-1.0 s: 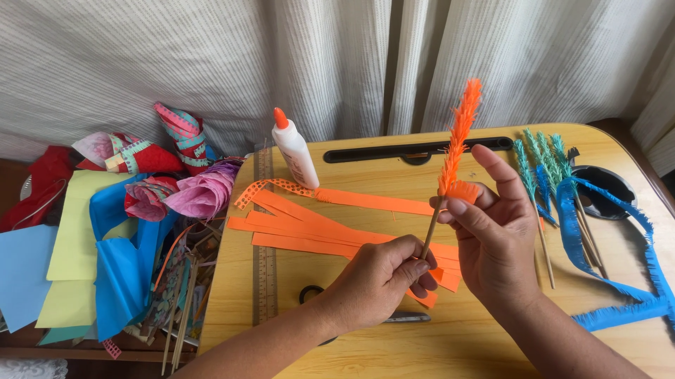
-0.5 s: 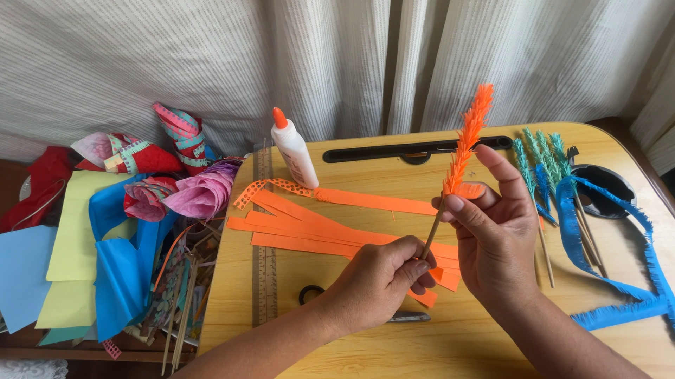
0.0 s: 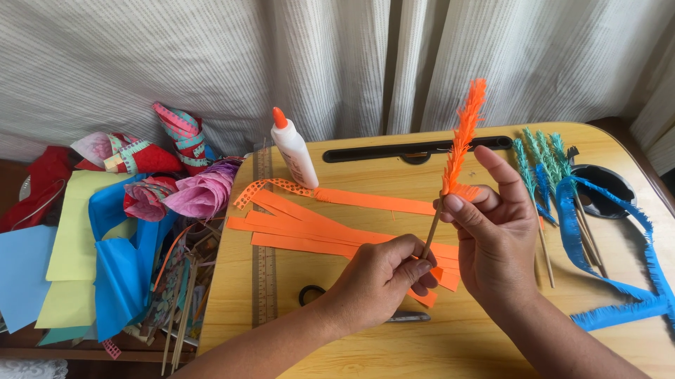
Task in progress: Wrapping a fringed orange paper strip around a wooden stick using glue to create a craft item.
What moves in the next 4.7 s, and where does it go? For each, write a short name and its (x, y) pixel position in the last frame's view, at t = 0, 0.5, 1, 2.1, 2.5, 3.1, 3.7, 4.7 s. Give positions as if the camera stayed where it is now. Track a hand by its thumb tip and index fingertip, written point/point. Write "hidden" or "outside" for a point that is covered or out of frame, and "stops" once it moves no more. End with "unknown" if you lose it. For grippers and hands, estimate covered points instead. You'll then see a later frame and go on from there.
left hand: (429, 263)/(429, 271) (431, 262)/(427, 271) (430, 262)/(425, 271) (431, 262)/(412, 271) (436, 267)/(412, 271) (428, 259)/(426, 267) (428, 260)/(419, 267) (436, 273)/(431, 264)
right hand: (450, 202)/(479, 151) (451, 203)/(491, 148) (448, 206)/(498, 146) (443, 213)/(501, 148) (438, 213)/(498, 146) (442, 210)/(494, 147) (444, 211)/(491, 149) (447, 204)/(482, 140)

